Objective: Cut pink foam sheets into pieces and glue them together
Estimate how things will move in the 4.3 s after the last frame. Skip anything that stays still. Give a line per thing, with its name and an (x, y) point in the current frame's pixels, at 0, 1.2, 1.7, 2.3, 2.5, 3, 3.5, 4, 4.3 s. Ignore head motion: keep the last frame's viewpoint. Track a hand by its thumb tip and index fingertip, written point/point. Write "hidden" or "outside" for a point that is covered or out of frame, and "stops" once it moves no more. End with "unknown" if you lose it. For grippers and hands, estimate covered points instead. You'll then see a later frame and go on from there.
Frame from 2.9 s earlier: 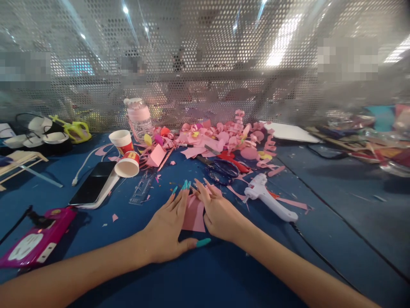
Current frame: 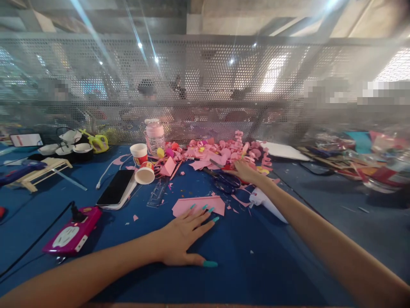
red utility knife: hidden (233, 179) (216, 192) (210, 192) stops
left hand: (207, 271)/(216, 223) (200, 258)/(210, 213) (196, 256)/(210, 215) (195, 256)/(209, 212) (194, 255)/(208, 213) (193, 254)/(206, 210) unknown

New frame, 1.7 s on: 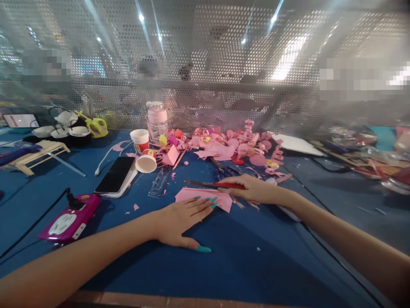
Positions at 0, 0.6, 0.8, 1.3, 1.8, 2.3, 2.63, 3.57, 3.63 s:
red utility knife: (224, 185) (218, 185) (217, 185) (216, 184) (217, 185) (218, 184) (219, 185) (227, 186) (228, 186)
right hand: (225, 189)/(217, 190) (219, 189)/(206, 185) (217, 188)/(205, 184) (215, 187)/(204, 184) (216, 187)/(204, 184) (216, 186)/(205, 184) (218, 187)/(207, 184) (227, 188)/(216, 185) (228, 189)/(216, 185)

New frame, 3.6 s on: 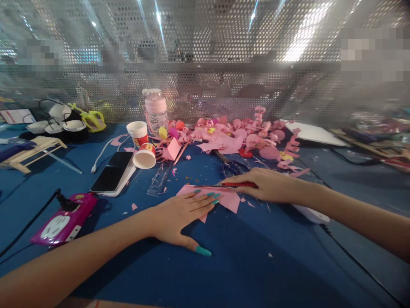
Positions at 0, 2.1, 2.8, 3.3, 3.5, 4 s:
pink foam sheet: (207, 197) hidden (207, 213) (207, 213) (206, 215) (196, 206)
thin pink foam strip: hidden (218, 186) (218, 186) (218, 184) (214, 181) (202, 170)
red utility knife: (235, 184) (298, 190) (257, 164) (260, 162) (236, 167) (225, 164)
right hand: (235, 188)/(222, 183) (296, 185)/(287, 179) (251, 167)/(245, 152) (232, 184)/(260, 146) (223, 219)/(241, 156) (212, 200)/(230, 161)

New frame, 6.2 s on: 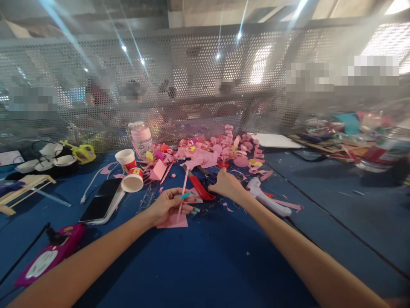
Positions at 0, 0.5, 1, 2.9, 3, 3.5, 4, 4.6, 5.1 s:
thin pink foam strip: (183, 195) (179, 187) (176, 177) (176, 177) (177, 178) (178, 178) stops
blue-handled scissors: (211, 178) (223, 184) hidden (208, 176) (208, 176) (210, 175) (211, 176) (216, 178) (217, 180)
left hand: (186, 197)/(189, 193) (184, 191)/(183, 187) (181, 181)/(183, 175) (174, 184)/(182, 177) (175, 185)/(183, 178) (176, 185)/(183, 180) (176, 187)/(183, 183) (183, 186)/(188, 184) (182, 185)/(187, 181)
right hand: (211, 187)/(221, 173) (213, 183)/(220, 189) unknown

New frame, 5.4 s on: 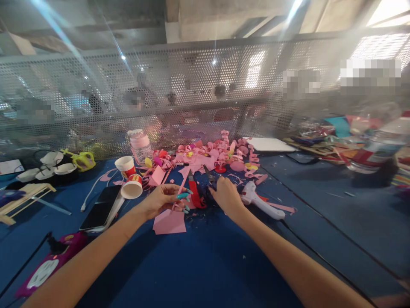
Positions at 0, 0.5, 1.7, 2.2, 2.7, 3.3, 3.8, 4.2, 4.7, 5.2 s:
white hot glue gun: (259, 202) (251, 193) (220, 175) (220, 185) (212, 193) stops
left hand: (183, 197)/(186, 191) (179, 195)/(180, 189) (184, 197)/(184, 188) (188, 206)/(186, 197) (188, 206)/(187, 200) (188, 205)/(186, 200) (187, 204)/(184, 196) (188, 203)/(184, 199) stops
right hand: (213, 186)/(218, 184) (243, 202)/(253, 187) (212, 181)/(214, 180) (214, 191)/(214, 192) (209, 201)/(207, 201) (206, 202)/(208, 205) (206, 202)/(207, 204) (207, 202)/(206, 202) (207, 203)/(209, 206) (209, 199)/(209, 202)

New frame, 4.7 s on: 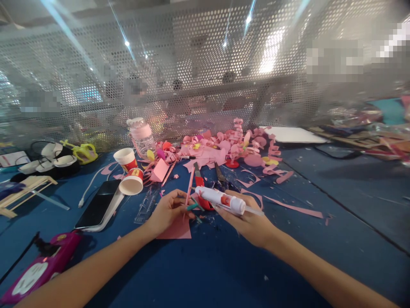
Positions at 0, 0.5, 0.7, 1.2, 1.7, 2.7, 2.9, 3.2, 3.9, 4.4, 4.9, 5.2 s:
thin pink foam strip: (189, 193) (190, 194) (190, 194) (191, 195) (191, 196) (188, 193) (188, 193) (187, 193) (187, 192) (188, 192) (179, 188) (182, 188)
white hot glue gun: (220, 198) (223, 196) (223, 194) (227, 192) (228, 192) (218, 203) (218, 203) (216, 206) (217, 205) (220, 201) (234, 193) (236, 192)
left hand: (193, 206)/(188, 201) (194, 207)/(190, 203) (194, 208)/(190, 204) (195, 209)/(191, 205) (195, 209)/(191, 205) (193, 207)/(188, 199) (193, 205)/(187, 196) (192, 205)/(186, 193) (191, 204)/(185, 190) (192, 204)/(187, 193) (186, 196)/(181, 185) (187, 195)/(184, 192)
right hand: (217, 207)/(219, 210) (220, 202)/(220, 206) (221, 200)/(224, 206) (222, 198)/(226, 204) (224, 197)/(225, 202) (219, 208)/(229, 216) (218, 209)/(227, 217) (218, 213)/(226, 220) (216, 210)/(227, 218) (218, 206)/(228, 215) (225, 200)/(226, 201) (225, 199)/(227, 200)

